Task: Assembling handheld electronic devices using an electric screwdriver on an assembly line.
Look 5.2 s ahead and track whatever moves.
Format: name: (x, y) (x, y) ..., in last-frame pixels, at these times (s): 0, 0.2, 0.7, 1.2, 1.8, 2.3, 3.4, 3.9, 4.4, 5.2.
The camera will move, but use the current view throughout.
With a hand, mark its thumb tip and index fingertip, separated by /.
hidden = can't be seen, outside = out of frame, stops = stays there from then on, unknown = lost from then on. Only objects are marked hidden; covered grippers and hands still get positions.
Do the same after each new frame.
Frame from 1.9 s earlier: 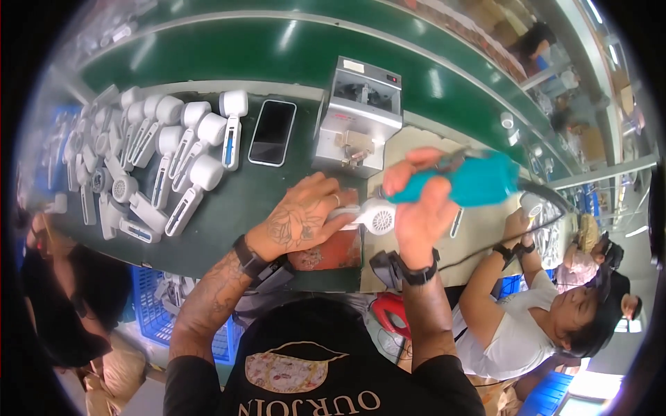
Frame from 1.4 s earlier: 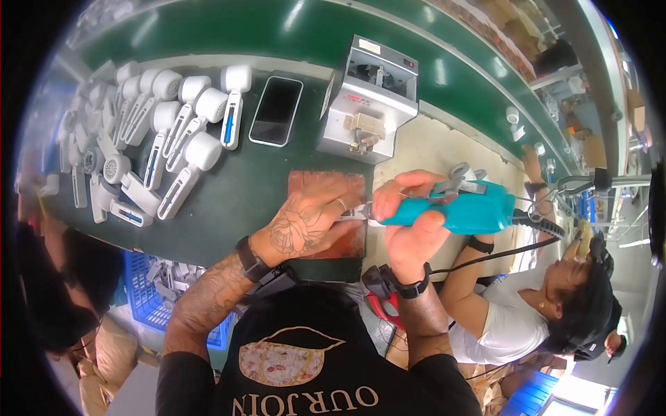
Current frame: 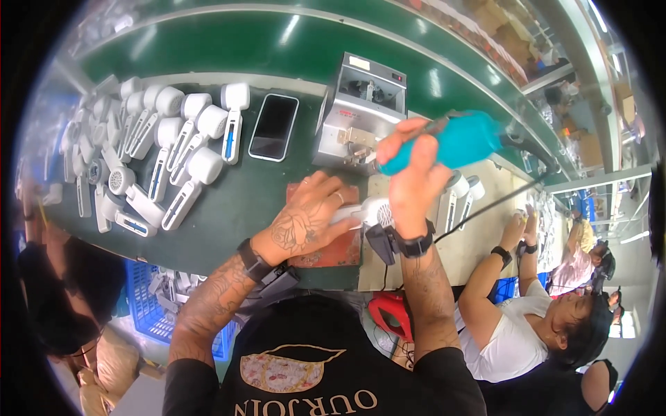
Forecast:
teal electric screwdriver: (445, 146) (420, 118) (436, 170) (413, 171) (394, 147) (387, 117) (444, 203) (432, 192) (471, 244) (428, 270)
white handheld fan: (364, 213) (350, 216) (361, 215) (352, 213) (336, 210) (347, 210) (354, 209) (354, 206) (361, 240) (157, 109)
left hand: (352, 225)/(355, 202) (349, 228)/(355, 202) (347, 225)/(355, 193) (346, 221)/(348, 195) (340, 223)/(338, 201) (345, 217)/(351, 198) (346, 219)/(354, 195) (345, 216)/(356, 192) (341, 251)/(346, 225) (190, 112)/(185, 93)
right hand: (430, 138)/(402, 129) (400, 112)/(384, 111) (413, 162)/(392, 151) (369, 174)/(369, 180) (367, 152)/(360, 149) (371, 128)/(371, 129) (419, 207)/(397, 177) (405, 194)/(391, 190) (472, 252)/(437, 222) (385, 270)/(395, 248)

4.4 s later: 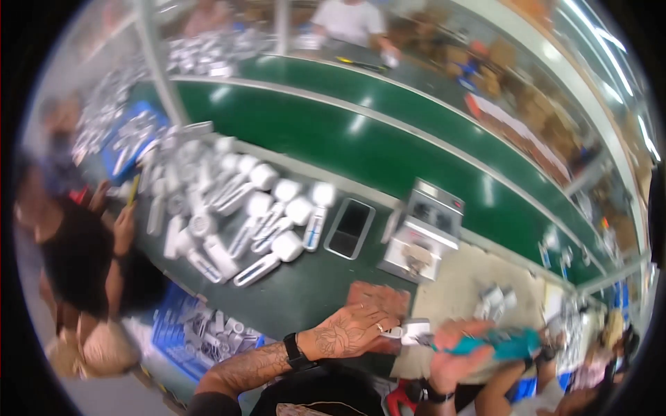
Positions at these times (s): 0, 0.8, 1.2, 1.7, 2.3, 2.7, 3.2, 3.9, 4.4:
teal electric screwdriver: (493, 344) (455, 363) (460, 381) (488, 345) (478, 321) (476, 319) (476, 319) (495, 317) (490, 263)
white handheld fan: (407, 333) (269, 182) hidden hidden hidden hidden hidden hidden hidden
white handheld fan: (487, 302) (487, 302) (487, 302) (469, 315) (406, 317) (406, 318) (406, 319) (412, 316) (408, 312)
left hand: (388, 338)/(398, 319) (295, 196)/(294, 178) (483, 316)/(476, 302) (454, 319)/(457, 310) (394, 325)/(406, 306) (395, 325)/(400, 311) (391, 329)/(404, 306) (400, 324)/(408, 306) (400, 319)/(411, 298)
right hand: (493, 350)/(470, 326) (422, 358)/(433, 343) (440, 385)/(440, 359) (470, 341)/(472, 330) (468, 326)/(451, 294) (467, 323)/(450, 294) (464, 323)/(447, 293) (484, 315)/(461, 296) (480, 256)/(464, 244)

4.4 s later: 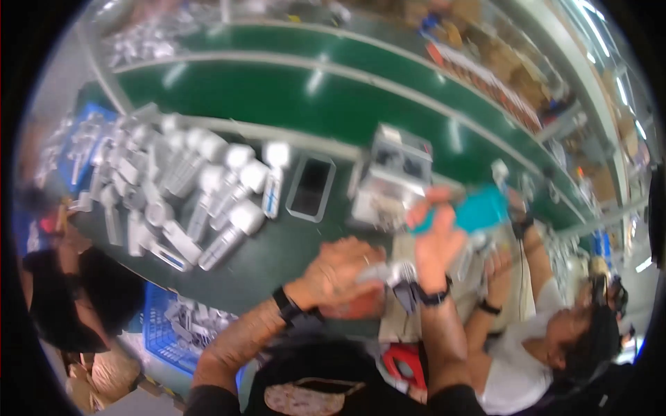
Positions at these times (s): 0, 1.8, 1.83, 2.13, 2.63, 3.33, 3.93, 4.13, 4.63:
teal electric screwdriver: (466, 212) (445, 195) (445, 195) (456, 230) (456, 263) (476, 291) (472, 305) (465, 320) (474, 347)
white handheld fan: (385, 274) (375, 275) (376, 275) (387, 274) (382, 269) (395, 283) (170, 163) (171, 165) (173, 172)
left hand: (378, 282)/(385, 259) (377, 283)/(381, 265) (377, 283)/(382, 265) (374, 279)/(383, 258) (372, 278)/(382, 255) (368, 295)/(384, 276) (175, 186)/(163, 173) (218, 182)/(207, 159) (471, 259)/(460, 243)
right hand: (454, 206)/(434, 195) (427, 189)/(418, 186) (424, 188)/(415, 186) (432, 223)/(416, 217) (432, 263)/(419, 250) (477, 295)/(453, 273) (459, 302)/(445, 288) (456, 323)/(443, 299) (458, 358)/(448, 324)

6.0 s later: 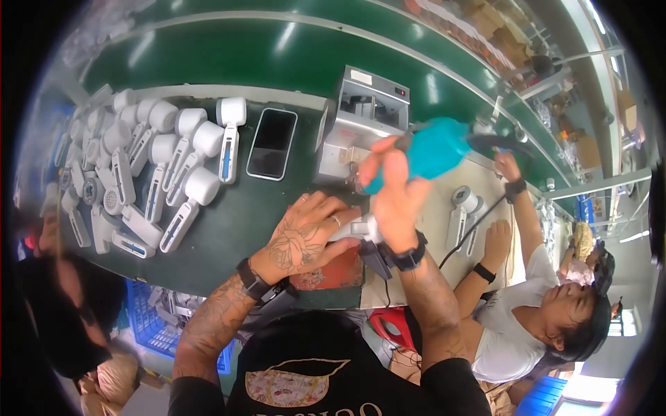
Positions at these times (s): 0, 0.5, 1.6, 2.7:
teal electric screwdriver: (425, 154) (434, 193) (443, 154) (423, 144)
right hand: (399, 153)/(383, 148) (406, 192)/(389, 180) (419, 146)/(403, 136) (386, 141)/(376, 143)

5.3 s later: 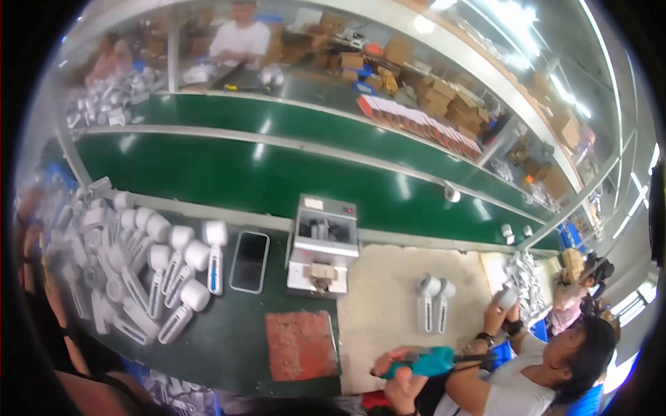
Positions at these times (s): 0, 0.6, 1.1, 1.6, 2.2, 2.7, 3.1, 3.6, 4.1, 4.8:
teal electric screwdriver: (423, 363) (426, 362) (413, 354) (426, 359) (405, 363) (416, 375) (431, 369) (440, 350) (410, 277) (377, 268)
white handheld fan: (427, 300) (427, 300) (427, 300) (427, 300) (427, 300) (427, 300) (425, 284) (364, 331) (346, 332) (332, 332)
right hand: (406, 373)/(399, 354) (407, 370)/(400, 348) (391, 358)/(393, 337) (401, 360)/(404, 339) (382, 368)/(387, 344) (389, 383)/(390, 359) (404, 375)/(405, 356) (446, 363)/(405, 347) (406, 283)/(373, 271) (354, 271)/(339, 265)

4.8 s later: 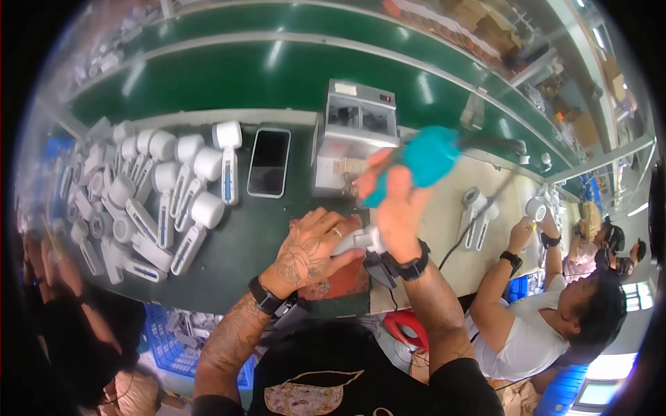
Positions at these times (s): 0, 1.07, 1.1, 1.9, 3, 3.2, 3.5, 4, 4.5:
teal electric screwdriver: (418, 164) (425, 169) (427, 163) (444, 221) (482, 229) (477, 224) (456, 200) (443, 193) (433, 202)
white handheld fan: (359, 241) (363, 238) (364, 238) (360, 235) (185, 201) (85, 202) stops
left hand: (355, 252)/(356, 221) (357, 250)/(356, 227) (356, 250)/(356, 226) (353, 246)/(358, 223) (188, 228)/(171, 214) (88, 216)/(86, 211) (103, 189)/(88, 180) (319, 142)/(315, 124) (325, 165)/(319, 140)
right hand: (394, 166)/(371, 160) (396, 166)/(378, 166) (397, 159)/(378, 158) (428, 239)/(396, 206) (499, 228)/(470, 204) (476, 216)/(459, 197) (459, 198)/(440, 175) (429, 185)/(427, 166) (415, 197)/(415, 174)

